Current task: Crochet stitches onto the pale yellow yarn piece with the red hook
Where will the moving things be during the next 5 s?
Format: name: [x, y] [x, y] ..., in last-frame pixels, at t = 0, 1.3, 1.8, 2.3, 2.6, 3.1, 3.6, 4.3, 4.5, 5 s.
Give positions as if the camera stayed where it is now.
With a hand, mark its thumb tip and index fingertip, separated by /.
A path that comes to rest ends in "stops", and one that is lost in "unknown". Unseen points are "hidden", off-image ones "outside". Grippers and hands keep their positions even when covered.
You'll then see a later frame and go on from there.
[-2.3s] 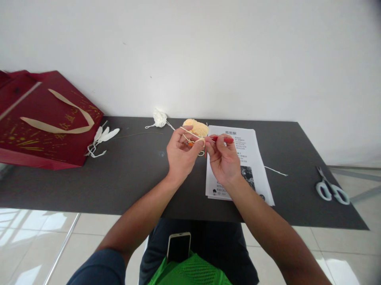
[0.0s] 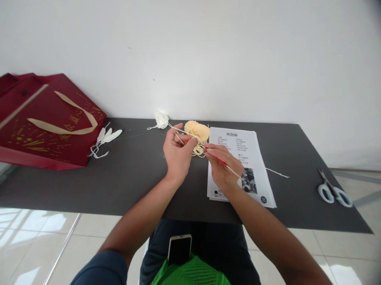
red crochet hook: [218, 159] [231, 148] [233, 140] [235, 140] [234, 140] [224, 140] [222, 142] [219, 152] [215, 156] [223, 142]
left hand: [196, 138]/[183, 126] [201, 144]/[185, 120] [202, 144]/[191, 121] [204, 143]/[193, 121] [205, 142]/[194, 121] [206, 143]/[194, 121] [206, 143]/[184, 117] [205, 139]/[179, 116] [203, 138]/[185, 122] [206, 142]/[185, 121]
right hand: [207, 156]/[208, 152] [216, 146]/[223, 144] [224, 140]/[230, 140] [225, 139]/[230, 139] [225, 139]/[231, 139] [220, 137]/[219, 138] [215, 140]/[216, 141] [208, 149]/[209, 143] [206, 153]/[206, 146] [216, 141]/[217, 139]

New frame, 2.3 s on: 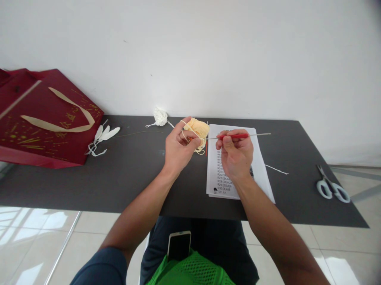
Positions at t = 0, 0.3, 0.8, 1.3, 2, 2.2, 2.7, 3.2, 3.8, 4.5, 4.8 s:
red crochet hook: [234, 136] [234, 136] [224, 136] [221, 139] [218, 148] [214, 153] [222, 139] [231, 136] stops
small pale yellow crochet piece: [200, 140] [201, 140] [202, 139] [202, 140] [200, 136] [198, 136] [200, 138] [201, 140] [199, 143] [198, 147] [197, 149]
left hand: [203, 140]/[192, 117] [204, 139]/[192, 118] [205, 139]/[193, 117] [204, 140]/[183, 113] [204, 136]/[177, 113] [202, 134]/[184, 118] [205, 139]/[184, 118] [205, 139]/[181, 117] [202, 142]/[187, 115] [201, 148]/[200, 124] [198, 151]/[203, 129]
right hand: [225, 135]/[230, 135] [224, 135]/[230, 136] [219, 133]/[218, 135] [214, 137]/[215, 138] [207, 146]/[208, 140] [205, 150]/[205, 142] [215, 137]/[216, 135] [222, 136]/[226, 136] [223, 138]/[228, 137] stops

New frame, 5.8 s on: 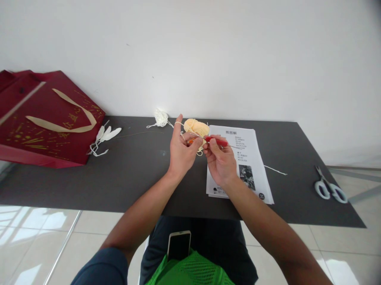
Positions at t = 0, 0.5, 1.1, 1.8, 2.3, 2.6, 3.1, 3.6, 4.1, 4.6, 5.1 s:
red crochet hook: [217, 141] [214, 139] [211, 128] [215, 131] [218, 135] [219, 138] [219, 142] [223, 137] [230, 136] [232, 139] [231, 140]
left hand: [203, 138]/[182, 114] [205, 141]/[202, 139] [203, 132]/[200, 125] [203, 136]/[201, 128] [205, 138]/[197, 123] [204, 138]/[192, 120] [204, 137]/[190, 118] [205, 140]/[189, 117] [204, 139]/[192, 119] stops
right hand: [212, 139]/[212, 136] [209, 142]/[210, 137] [193, 155]/[194, 161] [207, 132]/[206, 131] [211, 134]/[211, 134] [212, 137]/[212, 135] [209, 142]/[211, 138] [216, 135]/[215, 136] [221, 136]/[225, 136] [221, 138]/[225, 137] [220, 139]/[224, 137]

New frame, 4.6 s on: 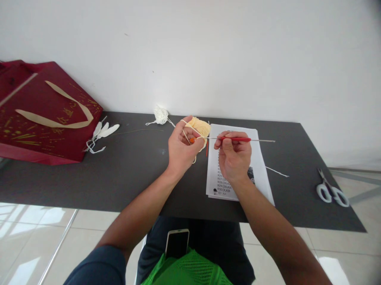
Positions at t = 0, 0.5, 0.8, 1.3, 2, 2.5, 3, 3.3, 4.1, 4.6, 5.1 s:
red crochet hook: [236, 139] [235, 141] [227, 151] [219, 155] [233, 138] [235, 143] [229, 135] [227, 136] [220, 152] [225, 139] [235, 135]
left hand: [205, 138]/[193, 117] [204, 138]/[192, 118] [202, 136]/[189, 119] [203, 134]/[190, 121] [210, 139]/[196, 122] [204, 143]/[193, 118] [206, 141]/[200, 122] [207, 138]/[194, 114] [207, 134]/[189, 115] [208, 137]/[195, 119] [207, 139]/[194, 118]
right hand: [224, 138]/[228, 137] [223, 140]/[227, 138] [214, 147]/[216, 144] [207, 151]/[207, 145] [221, 138]/[224, 137] [221, 140]/[223, 140] [224, 134]/[222, 134] [221, 134]/[219, 134] [209, 148]/[209, 141] [216, 138]/[216, 136] [226, 135]/[228, 136]

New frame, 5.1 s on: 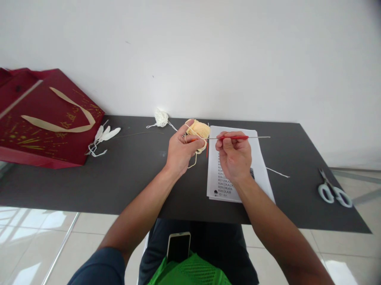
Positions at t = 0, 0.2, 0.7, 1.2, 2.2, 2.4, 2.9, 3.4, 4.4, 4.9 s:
red crochet hook: [234, 137] [236, 139] [236, 139] [234, 139] [221, 140] [222, 140] [226, 141] [232, 141] [220, 160] [218, 158]
small pale yellow crochet piece: [204, 141] [203, 143] [201, 147] [200, 149] [204, 141] [204, 141] [204, 141] [201, 141] stops
left hand: [206, 141]/[194, 120] [206, 142]/[195, 120] [204, 149]/[203, 126] [202, 152]/[207, 134] [206, 140]/[193, 117] [206, 142]/[195, 120] [205, 142]/[197, 122] [201, 140]/[192, 121] [198, 137]/[188, 124] [203, 137]/[196, 123]
right hand: [225, 137]/[227, 137] [224, 138]/[227, 138] [225, 141]/[227, 140] [227, 141]/[227, 141] [216, 139]/[216, 137] [217, 138]/[216, 138] [219, 139]/[220, 138] [223, 141]/[226, 140] [208, 154]/[209, 151] [206, 153]/[207, 149]

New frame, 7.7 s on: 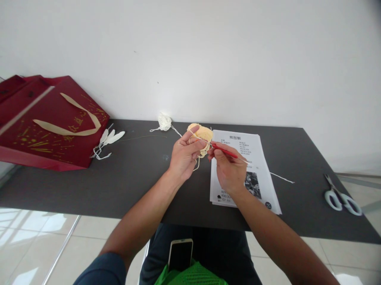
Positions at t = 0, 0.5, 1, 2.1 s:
red crochet hook: [225, 151] [233, 144] [239, 146] [237, 144]
small pale yellow crochet piece: [205, 142] [206, 145] [205, 147] [203, 153]
left hand: [208, 141]/[201, 127] [210, 146]/[202, 127] [208, 148]/[203, 129] [206, 155]/[210, 140]
right hand: [215, 150]/[218, 144] [225, 143]/[227, 143] [228, 145]/[231, 145] [229, 145]/[231, 145]

